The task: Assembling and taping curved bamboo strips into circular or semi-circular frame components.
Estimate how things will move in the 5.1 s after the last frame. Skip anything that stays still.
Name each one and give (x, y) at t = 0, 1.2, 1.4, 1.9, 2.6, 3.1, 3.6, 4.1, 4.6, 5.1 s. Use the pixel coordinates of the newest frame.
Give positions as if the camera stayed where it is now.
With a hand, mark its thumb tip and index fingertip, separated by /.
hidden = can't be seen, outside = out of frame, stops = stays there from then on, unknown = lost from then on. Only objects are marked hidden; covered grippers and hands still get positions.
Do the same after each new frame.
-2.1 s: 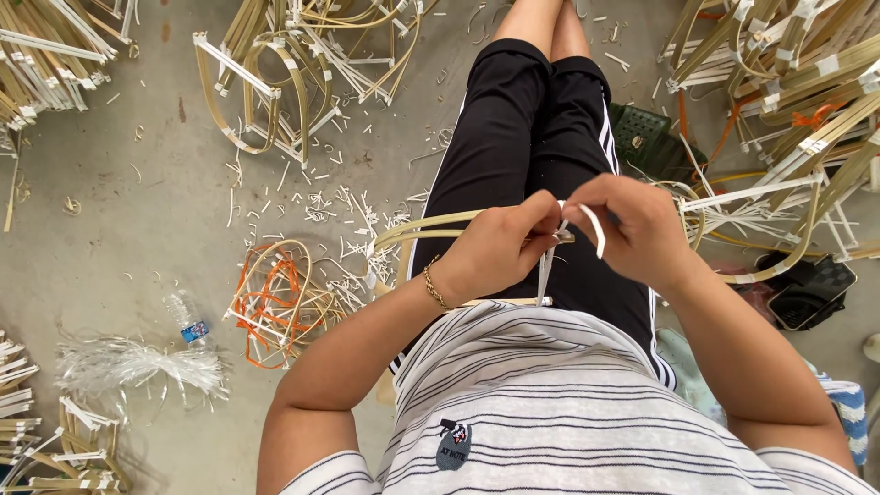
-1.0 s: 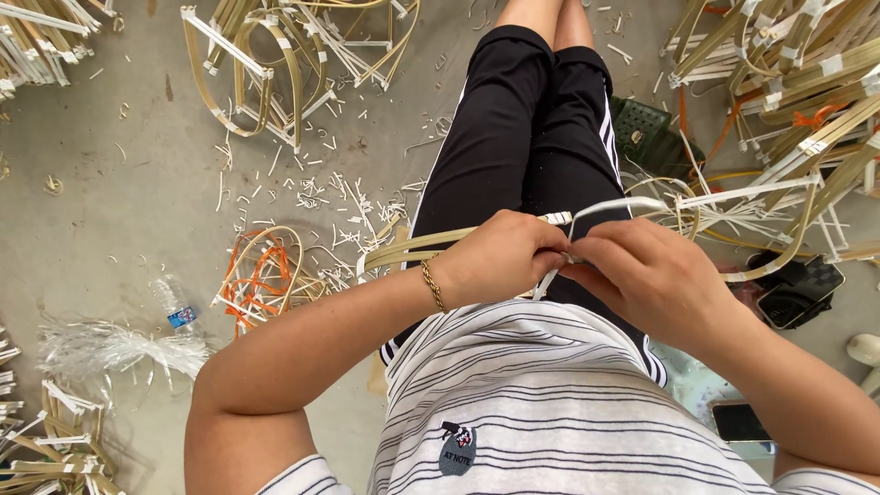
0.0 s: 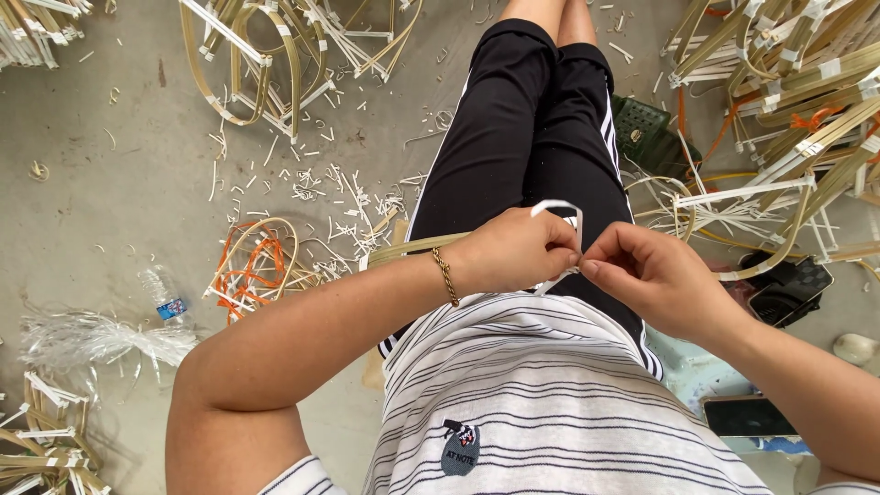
D-shaped bamboo frame with white crossbars: (440, 250) (472, 264) (473, 261) (469, 244) (469, 246) (468, 247) (464, 232) stops
white binding strip: (567, 213) (597, 261) (569, 284) (569, 303) (569, 315) (568, 321) (558, 280) (543, 161) (547, 163) (560, 134)
left hand: (574, 260)/(569, 265) (568, 246)/(556, 254) (559, 241)/(560, 249) (556, 265)/(558, 243) (561, 267)/(558, 253) (563, 266)/(561, 254) (554, 242)/(549, 222) (555, 218)/(548, 209) (561, 227)/(554, 226) (573, 224)/(558, 221)
right hand: (589, 268)/(591, 271) (580, 259)/(568, 239) (580, 317)/(563, 295) (575, 325)/(555, 300) (568, 334)/(553, 307) (566, 338)/(554, 310) (569, 289)/(560, 260) (579, 271)/(558, 238) (561, 178)/(546, 202) (565, 148)/(580, 168)

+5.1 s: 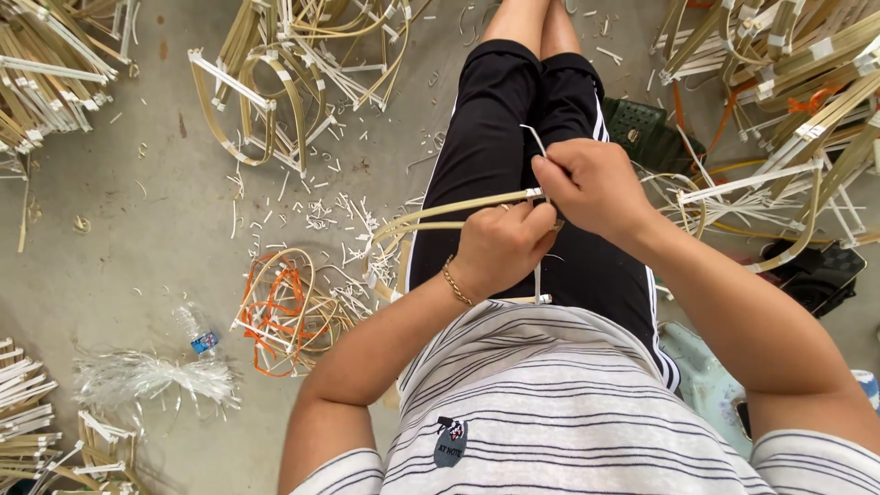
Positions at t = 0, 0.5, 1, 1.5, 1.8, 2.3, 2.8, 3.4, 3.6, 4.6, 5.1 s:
D-shaped bamboo frame with white crossbars: (461, 241) (456, 240) (449, 236) (462, 238) (472, 243) (472, 241) (462, 241) (466, 241) (468, 239) (457, 253) (443, 246)
white binding strip: (536, 143) (561, 214) (524, 241) (533, 216) (553, 193) (532, 211) (547, 228) (547, 219) (545, 206) (526, 185) (506, 222)
left hand: (558, 226)/(543, 224) (541, 218)/(540, 204) (531, 227)/(524, 206) (536, 218)/(528, 213) (539, 235)/(535, 229) (541, 238)/(538, 229) (541, 231)/(540, 221) (541, 233)/(534, 222) (537, 229)/(540, 215) (510, 196)/(519, 190) (498, 213)/(511, 204)
right hand: (542, 155)/(560, 173) (554, 222)/(560, 218) (538, 259)/(527, 239) (561, 207)/(543, 212) (569, 184)/(538, 191) (547, 208)/(544, 216) (555, 229)/(558, 217) (546, 220)/(537, 215) (545, 202)/(543, 195) (506, 209)/(534, 215) (494, 265)/(506, 260)

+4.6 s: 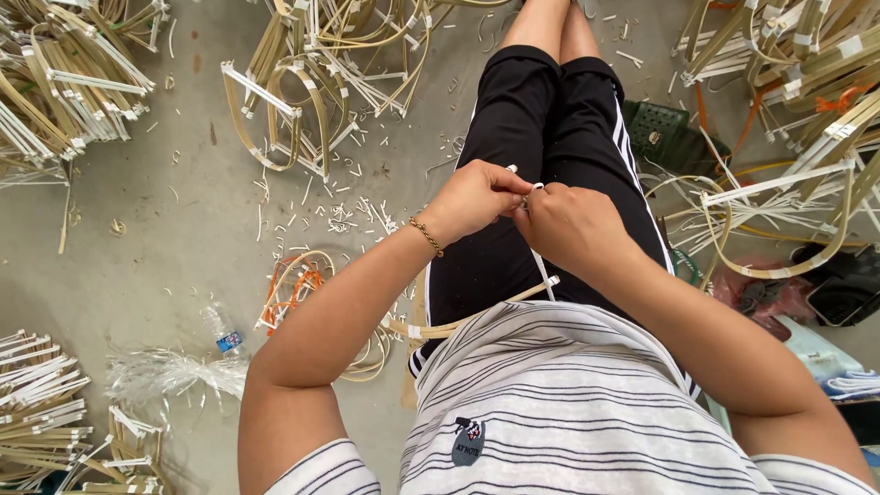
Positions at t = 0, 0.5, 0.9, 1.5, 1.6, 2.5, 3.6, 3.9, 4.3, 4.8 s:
D-shaped bamboo frame with white crossbars: (467, 254) (453, 247) (464, 255) (463, 247) (463, 248) (456, 138) (551, 270) (539, 290) (540, 264) (570, 201)
white binding strip: (536, 187) (516, 224) (506, 224) (516, 214) (514, 222) hidden (554, 200) (569, 232) hidden hidden
green-handled scissors: (682, 258) (682, 258) (682, 258) (682, 258) (682, 258) (682, 258) (750, 275) (667, 289) (684, 253) hidden
left hand: (520, 198)/(530, 192) (508, 215)/(521, 207) (491, 207)/(511, 182) (505, 208)/(522, 188) (504, 207)/(521, 188) (414, 75)/(410, 48) (559, 166)/(559, 158) (572, 202)/(570, 188) (544, 182)/(546, 167) (489, 138)/(494, 117)
right hand: (516, 211)/(544, 217) (504, 267)/(515, 262) (518, 236)/(536, 204) (510, 212)/(536, 207) (513, 215)/(534, 204) (735, 227)/(740, 220) (743, 274)/(701, 271) (680, 275)/(619, 308) (683, 254)/(655, 244) (676, 239)/(674, 216)

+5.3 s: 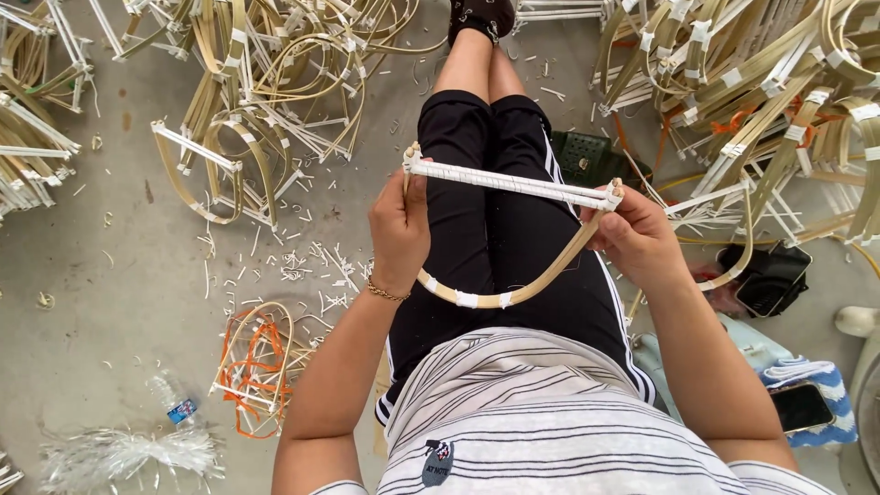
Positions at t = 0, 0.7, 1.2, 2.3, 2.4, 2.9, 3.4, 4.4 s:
D-shaped bamboo frame with white crossbars: (506, 227) (560, 176) (520, 144) (503, 265) (499, 271) (614, 286) (611, 310) (568, 195)
small gray and red tool: hidden hidden hidden (706, 312) (712, 304) (553, 226) (533, 235) (545, 153)
left hand: (422, 174)/(427, 165) (450, 206)/(453, 180) (485, 203)/(495, 180) (548, 235)/(553, 210) (544, 239)/(546, 212) (524, 260)/(525, 220) (510, 233)/(512, 238) (497, 256)/(506, 228)
right hand: (610, 217)/(593, 205) (713, 153)/(687, 138) (583, 286)/(603, 249) (706, 308)/(717, 312) (716, 302)/(727, 301) (537, 231)/(541, 223) (518, 237)/(520, 234) (530, 177)/(535, 154)

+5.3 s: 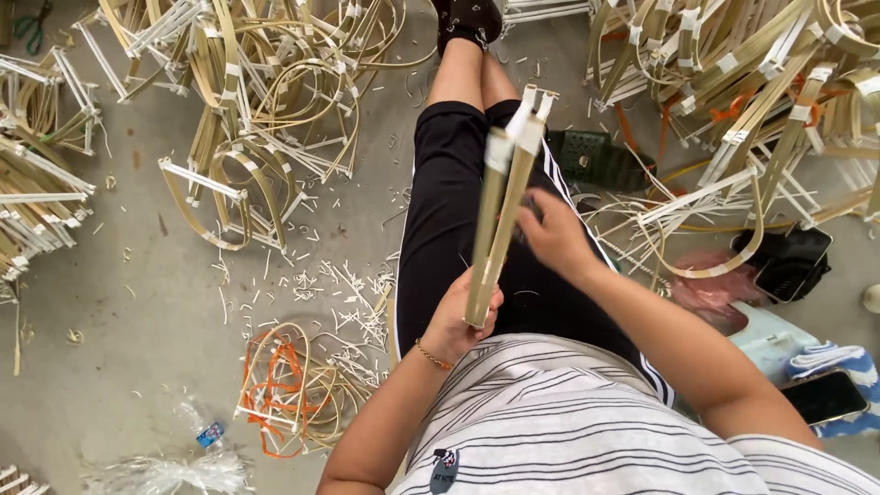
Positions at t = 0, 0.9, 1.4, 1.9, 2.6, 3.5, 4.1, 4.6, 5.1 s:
D-shaped bamboo frame with white crossbars: (506, 199) (499, 190) (532, 222) (533, 222) (473, 239) (481, 273) (440, 259) (532, 230) (537, 211)
small gray and red tool: (528, 214) (510, 245) (494, 226) (494, 246) (499, 260) (473, 218) (487, 284) (527, 253) (489, 219)
left hand: (495, 286)/(503, 263) (488, 267)/(497, 244) (497, 273)/(503, 242) (490, 269)/(496, 239) (488, 268)/(496, 253) (476, 272)/(485, 251) (471, 249)/(475, 232) (448, 264)/(483, 256) (486, 276)/(497, 248)
right hand: (524, 193)/(522, 188) (511, 240)/(507, 218) (505, 227)/(503, 220) (498, 249)/(498, 240) (500, 255)/(491, 240) (479, 228)/(485, 217) (493, 289)/(489, 242) (534, 225)/(523, 223) (494, 216)/(521, 169)

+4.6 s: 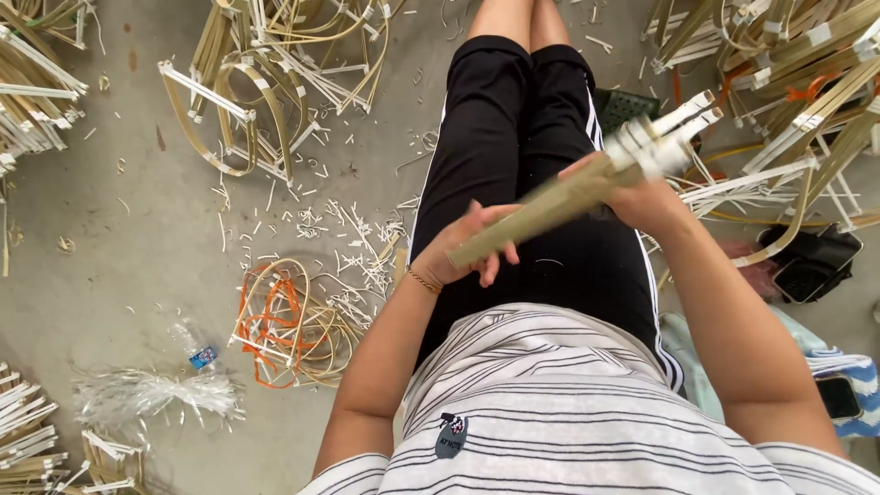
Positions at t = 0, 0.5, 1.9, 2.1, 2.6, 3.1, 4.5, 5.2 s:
D-shaped bamboo frame with white crossbars: (584, 186) (593, 166) outside outside outside outside hidden hidden
small gray and red tool: (600, 206) (564, 160) (681, 236) (701, 296) (701, 296) (701, 296) hidden hidden
D-shaped bamboo frame with white crossbars: (747, 210) (747, 210) (747, 210) (747, 210) (765, 203) (762, 233) (635, 248) (732, 272)
left hand: (481, 210)/(518, 208) (517, 230)/(533, 203) (254, 110)/(263, 107) (309, 108)/(306, 102) (443, 195)/(445, 184) (522, 195)/(524, 174) (511, 210)/(531, 183) (540, 267)/(545, 228)
right hand: (581, 182)/(567, 179) (538, 166)/(577, 117) (646, 248)/(654, 231) (709, 221)/(726, 209) (721, 200)/(730, 194) (772, 220)/(750, 232) (763, 316)/(712, 279) (864, 253)/(827, 175)

